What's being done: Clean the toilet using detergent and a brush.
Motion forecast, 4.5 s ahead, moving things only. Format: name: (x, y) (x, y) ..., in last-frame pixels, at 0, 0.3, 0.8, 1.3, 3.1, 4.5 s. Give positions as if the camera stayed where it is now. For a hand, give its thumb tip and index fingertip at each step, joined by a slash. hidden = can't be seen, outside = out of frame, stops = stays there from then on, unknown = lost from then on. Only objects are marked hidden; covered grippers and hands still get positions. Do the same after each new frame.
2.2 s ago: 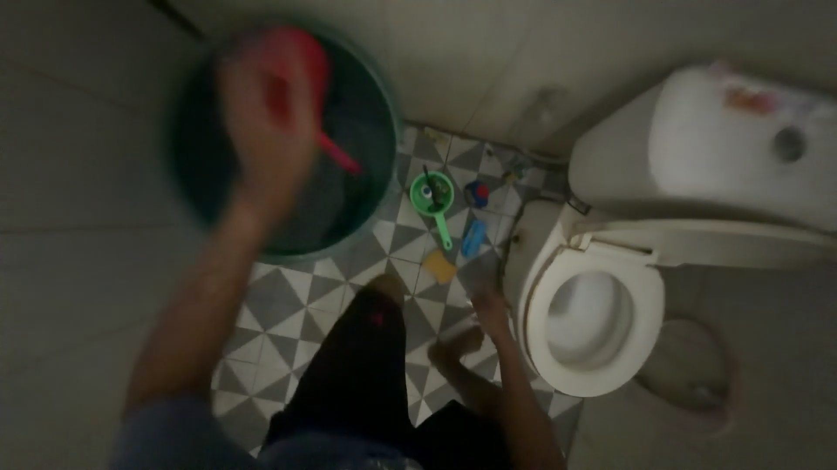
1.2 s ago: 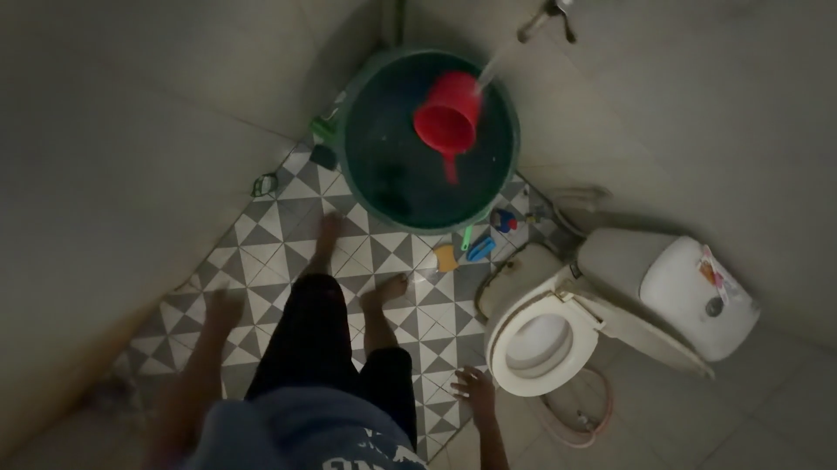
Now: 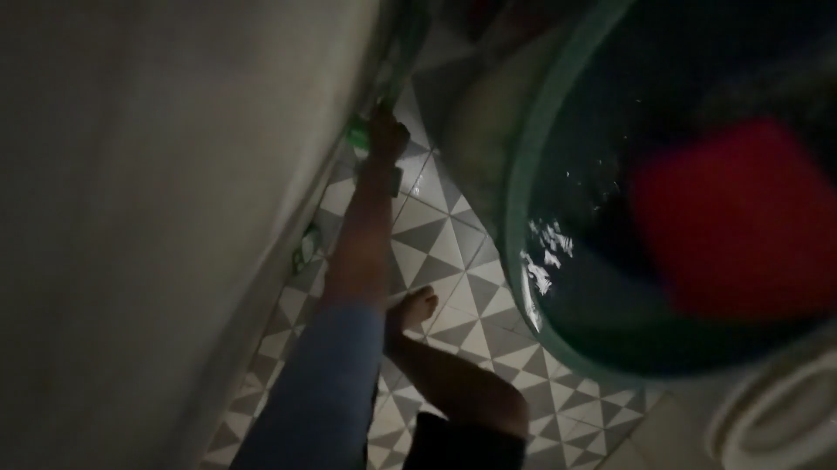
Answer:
green long-handled brush: (377, 111) (353, 131) (409, 274) outside outside (650, 412)
white and orange toothpaste tube with toothbrush: hidden hidden hidden hidden outside (555, 149)
left hand: (396, 125)/(388, 96) (368, 133)/(359, 107) (397, 268)/(399, 252) outside outside (579, 172)/(578, 168)

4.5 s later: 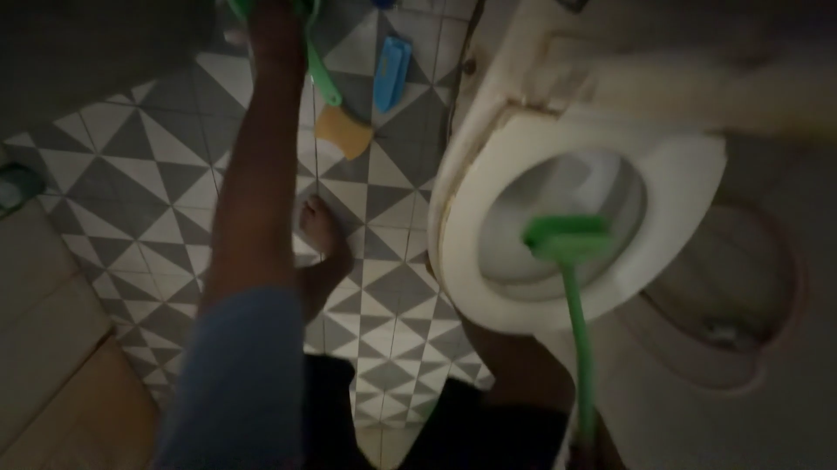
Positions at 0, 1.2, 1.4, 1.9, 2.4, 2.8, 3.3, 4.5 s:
green long-handled brush: (575, 307) outside outside hidden hidden hidden hidden hidden
white and orange toothpaste tube with toothbrush: (242, 23) (290, 41) stops
left hand: (286, 36)/(278, 32) (418, 352)/(425, 323) (315, 390)/(316, 372) (399, 451)/(391, 415) (268, 468)/(271, 427) outside/(191, 448) unknown
right hand: (565, 457)/(569, 434) outside outside unknown

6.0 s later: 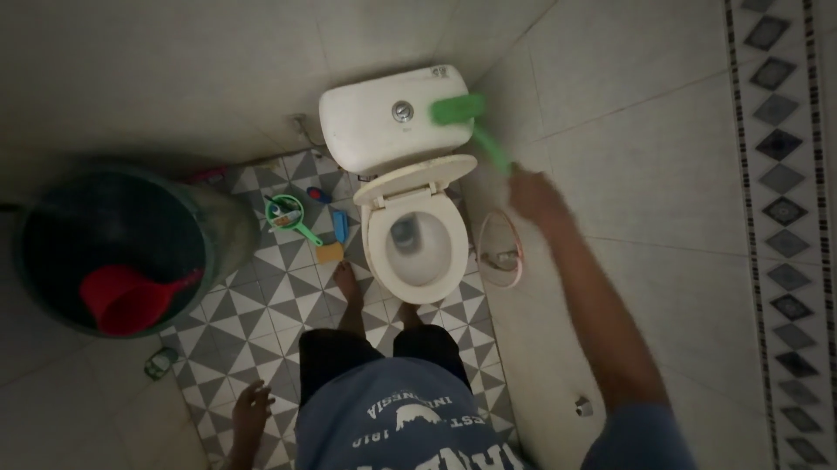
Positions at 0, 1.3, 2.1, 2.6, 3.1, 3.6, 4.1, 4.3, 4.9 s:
green long-handled brush: (481, 134) (391, 169) (515, 260) (490, 274) (456, 194) (396, 196) (426, 206) (451, 206) (389, 166)
cream toilet lid: (417, 176) (431, 177) (433, 233) (423, 238) (421, 239) (434, 234) stops
left hand: (262, 385)/(261, 378) (382, 208)/(389, 203) (413, 283)/(379, 283) (420, 288)/(395, 283) (420, 277)/(409, 283) (395, 223)/(401, 225) (436, 240)/(436, 238) (461, 250)/(459, 253) (399, 193)/(410, 205)
right hand: (501, 193)/(504, 188) (423, 235)/(418, 220) (548, 332)/(543, 327) (525, 328)/(517, 318) (465, 234)/(461, 224) (406, 234)/(404, 232) (432, 255)/(434, 243) (462, 265)/(461, 254) (420, 242)/(413, 235)

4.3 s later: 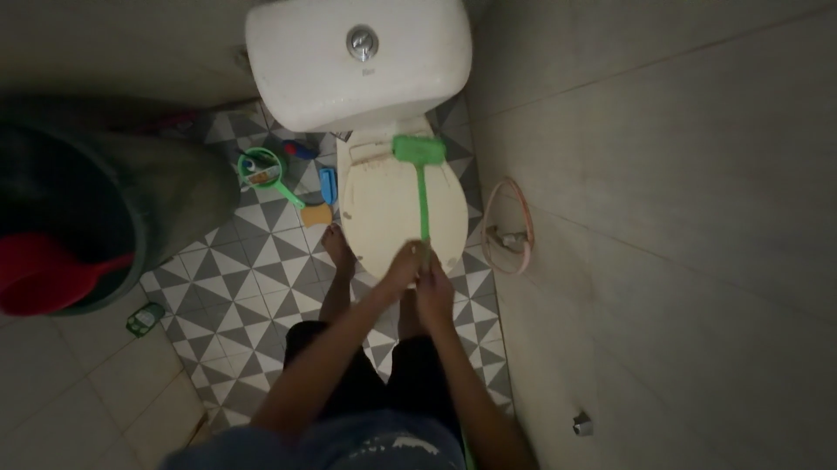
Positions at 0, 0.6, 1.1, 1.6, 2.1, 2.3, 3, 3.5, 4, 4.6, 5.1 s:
green long-handled brush: (421, 188) (315, 131) (254, 79) (263, 43) (274, 62) (307, 141) (369, 160) (377, 143) (430, 142) (414, 122) (360, 115)
left hand: (428, 246)/(427, 248) (331, 171)/(346, 189) (309, 123)/(319, 130) (306, 88)/(328, 107) (310, 113)/(327, 131) (344, 182)/(356, 194) (405, 214)/(406, 228) (397, 207)/(402, 221) (429, 210)/(432, 222) (437, 187)/(429, 204) (408, 173)/(411, 189)
right hand: (426, 268)/(428, 251) (350, 246)/(346, 234) (271, 187)/(271, 178) (299, 131)/(300, 182) (313, 166)/(314, 181) (359, 255)/(359, 223) (418, 271)/(412, 265) (414, 269)/(408, 257) (434, 268)/(427, 258) (444, 251)/(435, 236) (424, 248)/(420, 224)

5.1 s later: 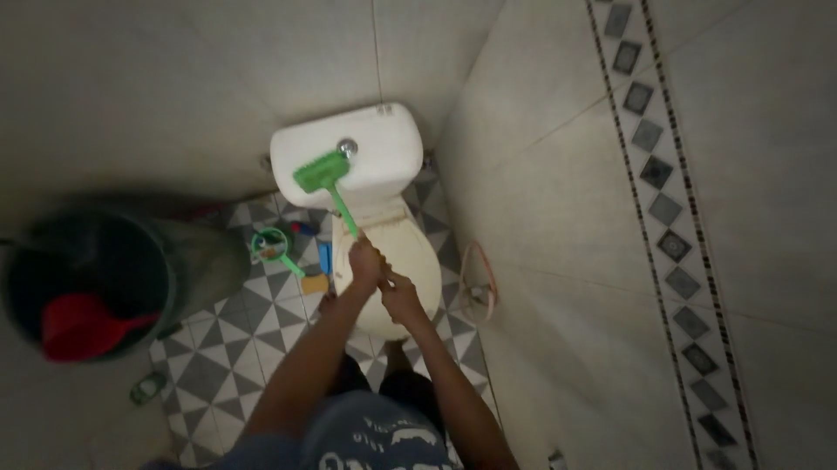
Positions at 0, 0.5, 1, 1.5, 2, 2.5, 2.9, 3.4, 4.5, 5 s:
green long-handled brush: (337, 201) (331, 218) (287, 179) (289, 174) (309, 183) (361, 160) (413, 137) (389, 184) hidden hidden
red bottle cap: (297, 227) (297, 227) (297, 227) (297, 227) (297, 227) (297, 227) (297, 227) (297, 227) (297, 227) (315, 223)
left hand: (378, 238)/(382, 250) (354, 243)/(362, 254) (315, 202)/(327, 213) (320, 194)/(333, 207) (334, 191)/(348, 202) (379, 188)/(393, 193) (308, 335)/(305, 318) (300, 373)/(302, 369) (321, 220)/(305, 215) (319, 215)/(306, 214)
right hand: (390, 291)/(386, 274) (371, 287)/(370, 278) (324, 251)/(320, 228) (316, 238)/(317, 224) (334, 235)/(339, 227) (398, 230)/(393, 223) (432, 212)/(429, 213) (423, 269)/(425, 260) unknown

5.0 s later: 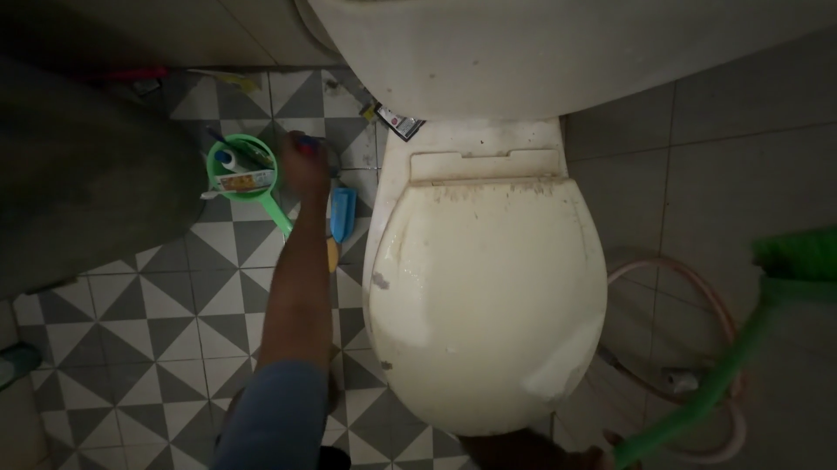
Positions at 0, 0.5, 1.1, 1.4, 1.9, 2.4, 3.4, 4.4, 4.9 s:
blue detergent bottle: (315, 150) (192, 277) hidden hidden hidden hidden hidden hidden hidden
red bottle cap: (307, 149) (96, 315) hidden hidden hidden hidden hidden hidden hidden
left hand: (325, 143)/(300, 132) (206, 301)/(171, 251) unknown

